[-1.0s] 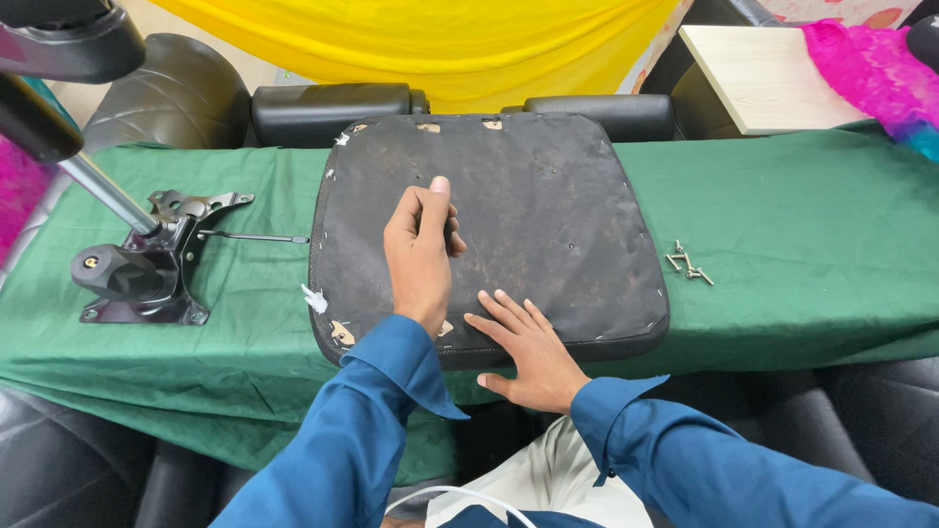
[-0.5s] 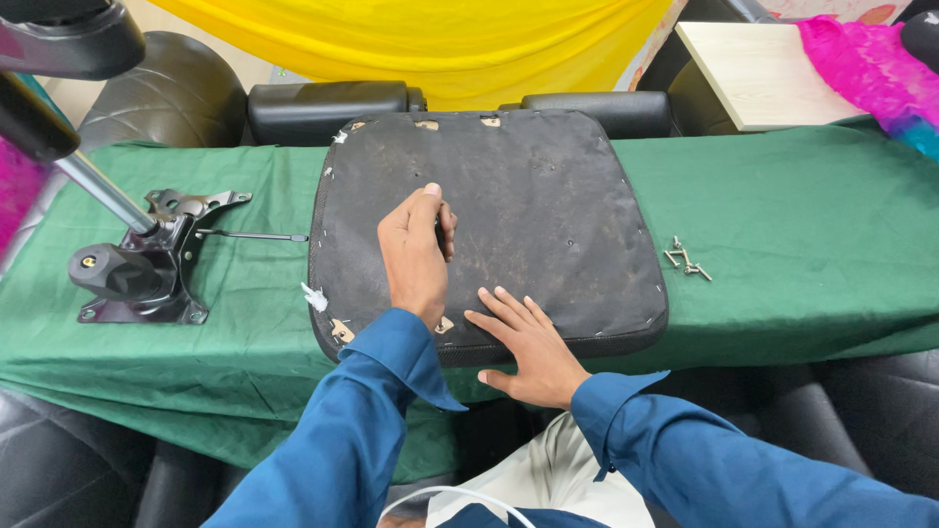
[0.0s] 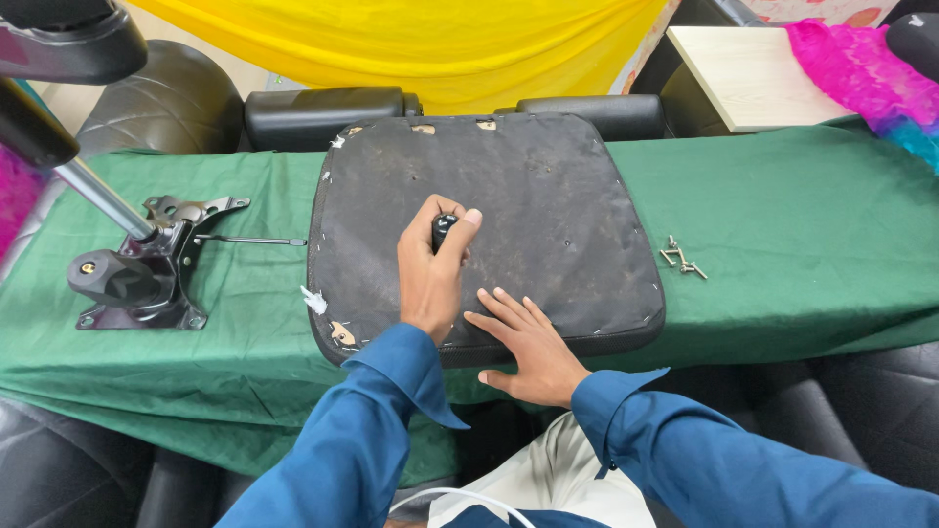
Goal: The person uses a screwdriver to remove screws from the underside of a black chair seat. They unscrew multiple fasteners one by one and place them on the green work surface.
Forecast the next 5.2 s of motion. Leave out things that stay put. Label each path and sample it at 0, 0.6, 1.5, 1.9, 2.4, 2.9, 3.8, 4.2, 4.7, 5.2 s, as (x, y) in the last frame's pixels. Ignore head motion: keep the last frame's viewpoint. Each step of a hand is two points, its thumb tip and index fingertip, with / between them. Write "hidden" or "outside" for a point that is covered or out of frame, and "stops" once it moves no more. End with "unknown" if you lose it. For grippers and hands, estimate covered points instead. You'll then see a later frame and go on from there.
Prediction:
black-handled screwdriver: (443, 230) (415, 198) (516, 242) (513, 250) stops
small silver screw: (666, 258) (666, 258) (666, 258) (666, 258) (666, 258) (669, 257) (634, 201) (491, 251) (370, 317) (340, 332)
left hand: (471, 215)/(464, 236) (353, 161)/(361, 186) (495, 271)/(502, 251) (556, 312)/(563, 283) (568, 316)/(564, 285) (565, 313)/(564, 283) (538, 305)/(543, 283) (388, 302)/(388, 282) (332, 342)/(329, 320) (343, 340)/(339, 324)
right hand: (482, 379)/(467, 315) (486, 380)/(469, 317) (581, 303)/(576, 295) (649, 277)/(646, 274) (672, 269)/(678, 261) (671, 273)/(676, 267) (635, 216)/(636, 216) (502, 253)/(501, 245) (389, 316)/(377, 312) (359, 325)/(349, 327)

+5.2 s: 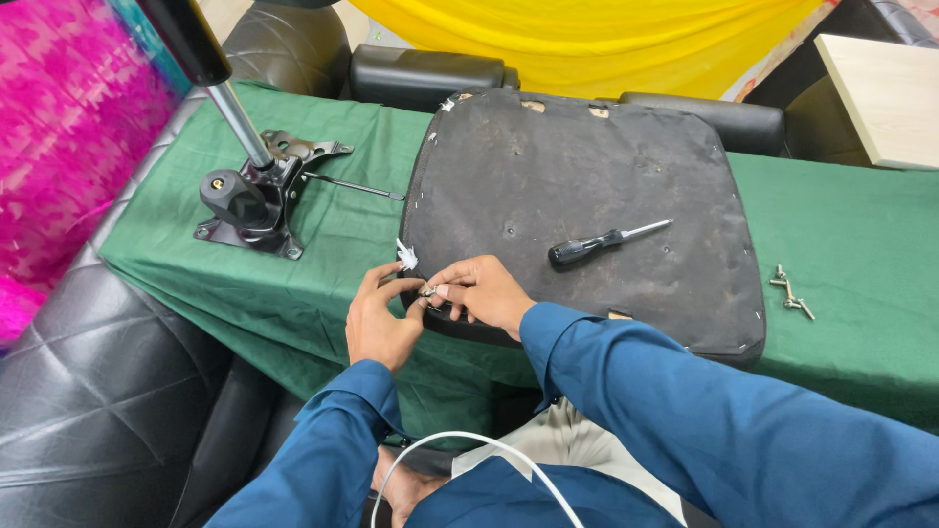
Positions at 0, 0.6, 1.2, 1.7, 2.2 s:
black-handled screwdriver: (607, 241) (607, 241) (604, 241) (575, 211) (568, 214)
right hand: (439, 289)/(428, 290) (493, 256)/(493, 235) (565, 277)/(547, 250) (575, 191)/(587, 155) (550, 232)/(567, 165)

